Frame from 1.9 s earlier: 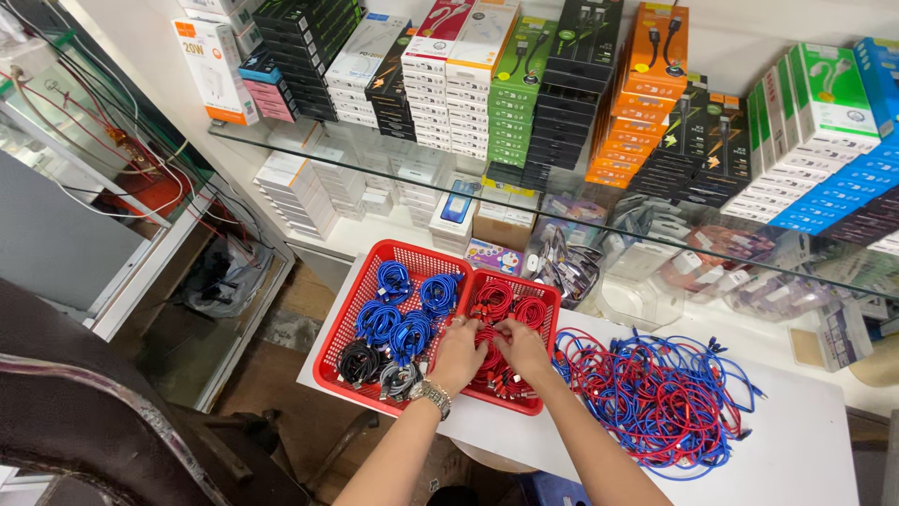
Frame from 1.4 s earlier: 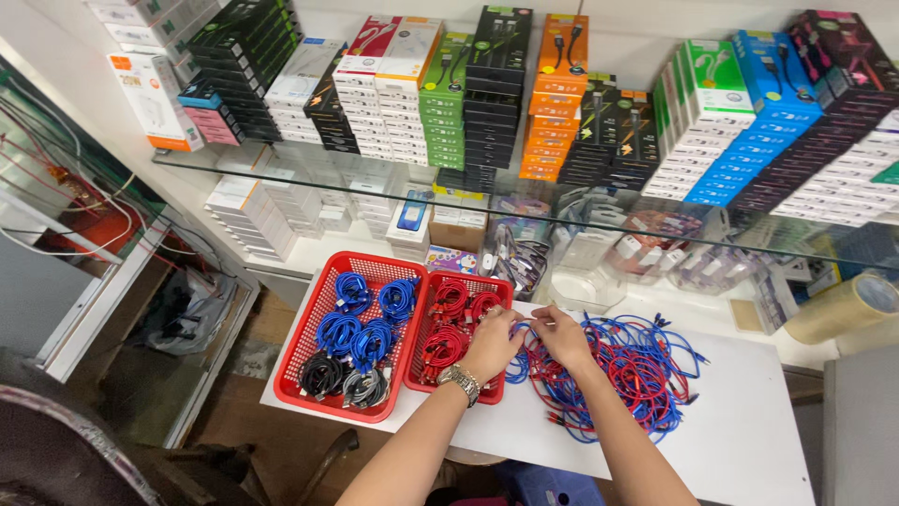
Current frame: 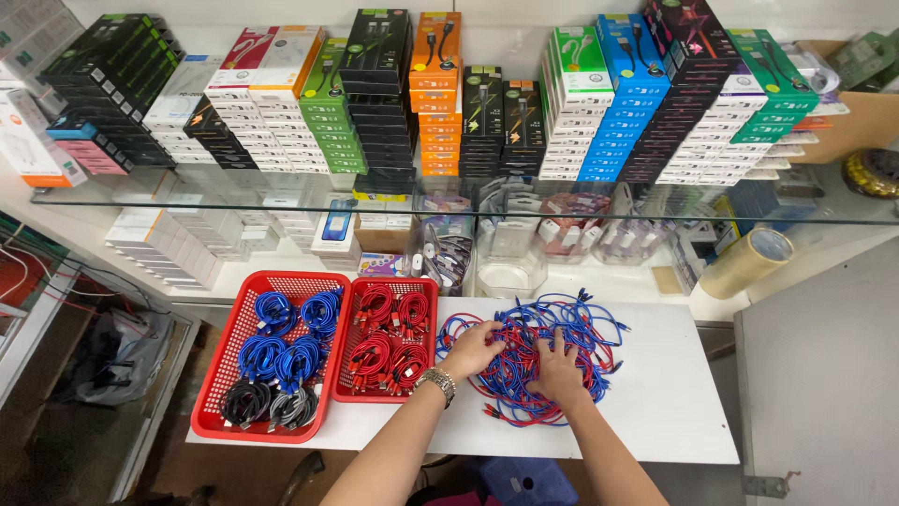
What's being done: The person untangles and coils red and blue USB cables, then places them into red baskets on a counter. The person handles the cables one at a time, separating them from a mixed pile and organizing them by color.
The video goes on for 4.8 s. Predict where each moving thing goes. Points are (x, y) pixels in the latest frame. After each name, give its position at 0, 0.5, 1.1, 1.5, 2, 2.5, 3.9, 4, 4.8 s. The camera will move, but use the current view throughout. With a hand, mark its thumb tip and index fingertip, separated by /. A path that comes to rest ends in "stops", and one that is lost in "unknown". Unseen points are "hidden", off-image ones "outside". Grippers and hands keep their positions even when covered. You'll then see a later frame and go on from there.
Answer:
tangled pile of red and blue cables: (531, 363) (537, 362) (535, 364) (511, 355) (538, 356) (524, 366) stops
blue USB cable: hidden hidden hidden hidden (502, 270) (474, 322) (494, 248) (493, 258) (487, 255)
left hand: (504, 346)/(498, 325) (530, 378)/(509, 327) (516, 323)/(512, 292) (478, 295)/(485, 297) (467, 310)/(474, 309) (451, 321)/(463, 336) (478, 307)/(480, 298) (487, 311)/(484, 297) (480, 259)/(490, 260)
right hand: (531, 394)/(538, 349) (526, 315)/(531, 307) (545, 295)/(548, 285) (513, 334)/(514, 303) (601, 273)/(592, 276) (532, 325)/(530, 310) (509, 302)/(510, 300) (492, 318)/(493, 313) (509, 345)/(506, 317)

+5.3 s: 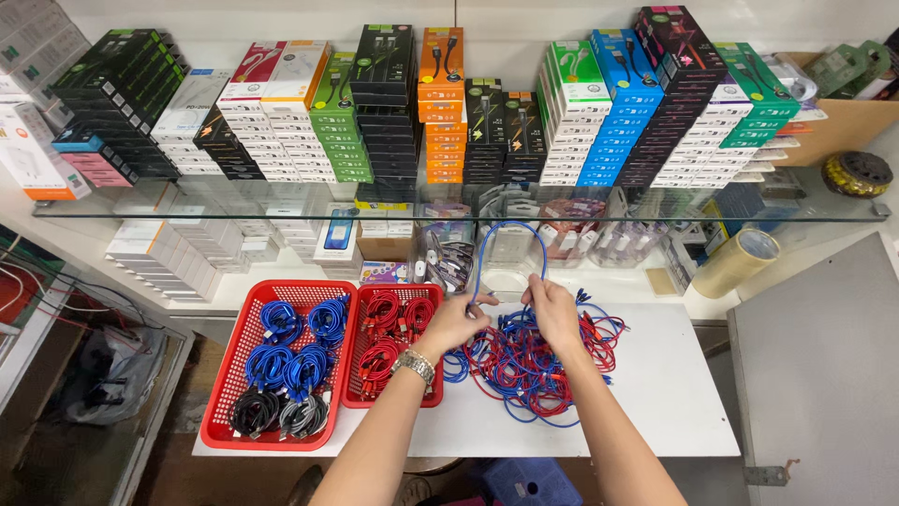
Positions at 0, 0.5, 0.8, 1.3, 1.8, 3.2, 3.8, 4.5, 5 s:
blue USB cable: (511, 224) (517, 210) (457, 223) (521, 214) (517, 251) (519, 287) (496, 271) (484, 286) (466, 295)
left hand: (493, 317)/(496, 302) (509, 289)/(512, 298) (497, 262)/(506, 258) (500, 327)/(496, 325) (511, 299)/(515, 308) (520, 313)/(520, 315) (511, 285)/(510, 291) (475, 298)/(486, 310) (444, 300)/(450, 317)
right hand: (533, 280)/(526, 305) (528, 293)/(522, 273) (518, 314)/(516, 332) (553, 257)/(536, 278) (535, 287)/(528, 275) (534, 337)/(540, 326) (543, 326)/(541, 294) (517, 318)/(522, 286) (484, 298)/(480, 304)

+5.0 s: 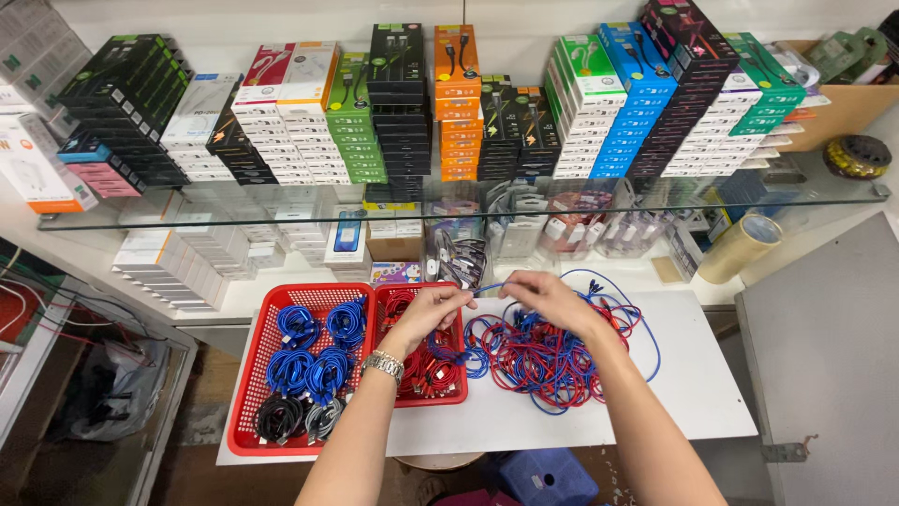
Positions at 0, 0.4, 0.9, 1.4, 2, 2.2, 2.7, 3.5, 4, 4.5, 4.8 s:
blue USB cable: (489, 288) (426, 269) (456, 295) (458, 280) (476, 284) (450, 270) (450, 288) (406, 263) (455, 315) (433, 277) (448, 323)
left hand: (467, 294)/(473, 310) (403, 263)/(415, 267) (448, 294)/(448, 301) (448, 260)/(462, 262) (456, 267)/(466, 275) (439, 250)/(449, 248) (441, 303)/(429, 305) (402, 242)/(412, 240) (456, 300)/(454, 319) (441, 267)/(445, 272) (461, 334)/(436, 338)
right hand: (507, 290)/(503, 296) (505, 278)/(508, 276) (492, 296)/(488, 300) (468, 335)/(460, 341) (502, 297)/(495, 304) (478, 317)/(468, 329) (548, 269)/(547, 271) (452, 348)/(457, 361) (496, 288)/(490, 294) (464, 343)/(456, 348) (511, 308)/(511, 305)

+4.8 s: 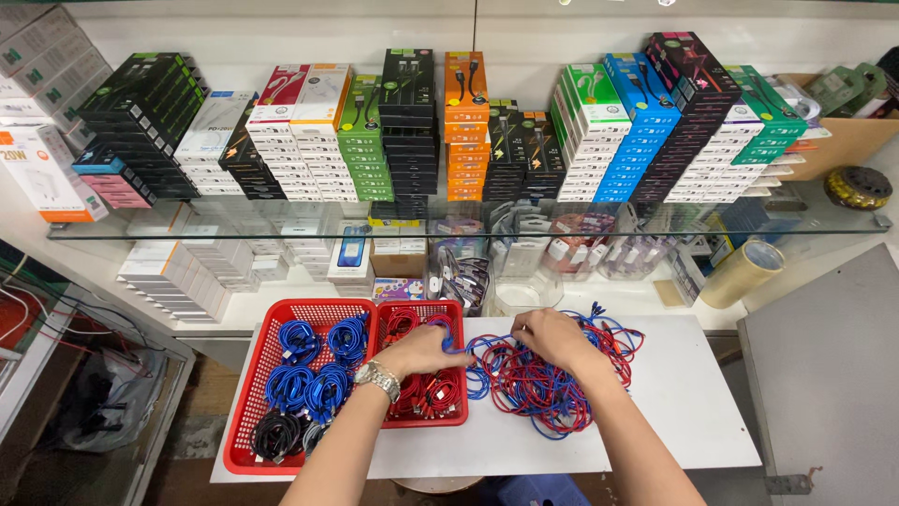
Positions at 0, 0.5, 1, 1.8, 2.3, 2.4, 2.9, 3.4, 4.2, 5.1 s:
blue USB cable: (452, 344) (454, 297) (462, 347) (472, 317) (479, 319) (477, 320) (469, 309) (469, 319) (328, 333) (324, 311)
left hand: (466, 356)/(440, 359) (457, 282)/(466, 291) (468, 323)/(465, 340) (463, 321)/(456, 321) (473, 319)/(483, 320) (473, 319)/(482, 324) (461, 308)/(453, 308) (464, 327)/(455, 315) (312, 354)/(308, 350) (295, 317)/(295, 309)
right hand: (516, 332)/(516, 329) (450, 359)/(451, 365) (473, 340)/(466, 321) (492, 318)/(497, 311) (498, 324)/(484, 300) (493, 332)/(481, 307) (491, 326)/(481, 329) (478, 327)/(471, 320) (338, 338)/(345, 333) (311, 325)/(314, 310)

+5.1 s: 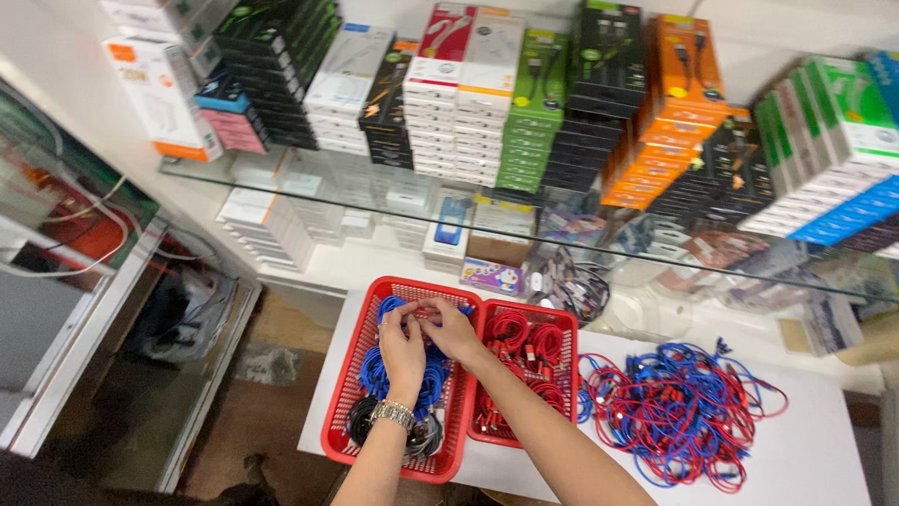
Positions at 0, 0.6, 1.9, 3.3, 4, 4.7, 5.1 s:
blue USB cable: (441, 315) (465, 348) stops
red USB cable: hidden hidden (754, 359) outside (722, 387) (676, 369) (610, 322)
left hand: (412, 317)/(412, 306) (604, 356)/(607, 354) (717, 420)/(715, 414) (759, 427)/(749, 406) (708, 384)/(713, 394) (645, 369)/(646, 398) (603, 298)/(616, 304)
right hand: (420, 322)/(423, 303) (615, 363)/(622, 348) (844, 401)/(804, 374) outside/(898, 438) (738, 399)/(747, 364) (712, 378)/(702, 364) (623, 403)/(607, 384)

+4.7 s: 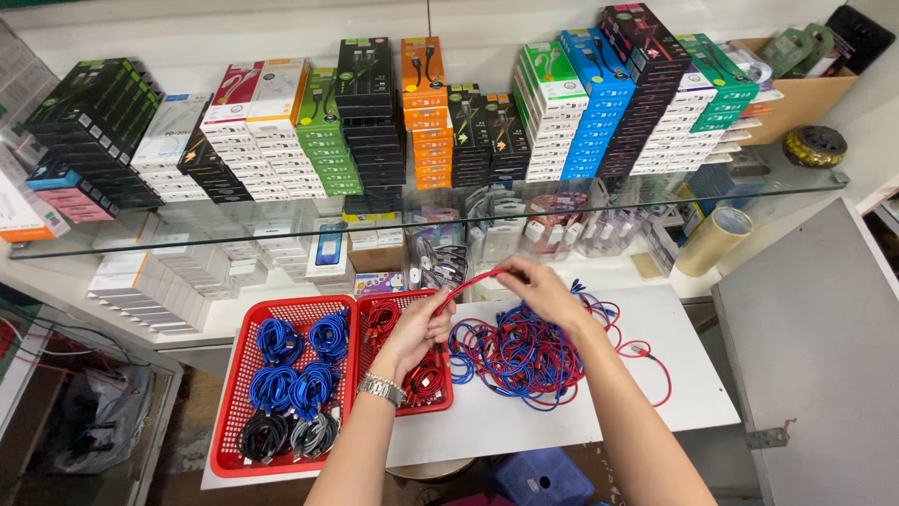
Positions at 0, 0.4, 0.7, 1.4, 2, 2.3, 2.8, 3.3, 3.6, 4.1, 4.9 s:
red USB cable: (471, 282) (411, 260) (446, 311) (455, 284) (445, 257) (490, 332) (474, 294) (465, 324) (450, 297) (470, 338) (465, 329)
left hand: (445, 288)/(453, 311) (384, 238)/(394, 240) (429, 302)/(428, 312) (468, 290)/(466, 298) (460, 259)/(463, 261) (490, 337)/(478, 352) (409, 302)/(396, 302) (454, 303)/(456, 317) (430, 282)/(441, 283) (480, 329)/(478, 346) (462, 329)/(454, 346)
right hand: (497, 281)/(495, 275) (451, 327)/(443, 318) (476, 309)/(474, 311) (490, 324)/(486, 337) (492, 342)/(483, 349) (530, 320)/(529, 321) (597, 292)/(600, 294) (503, 317)/(493, 310) (492, 325)/(483, 325) (522, 305)/(523, 306) (495, 316)/(492, 313)

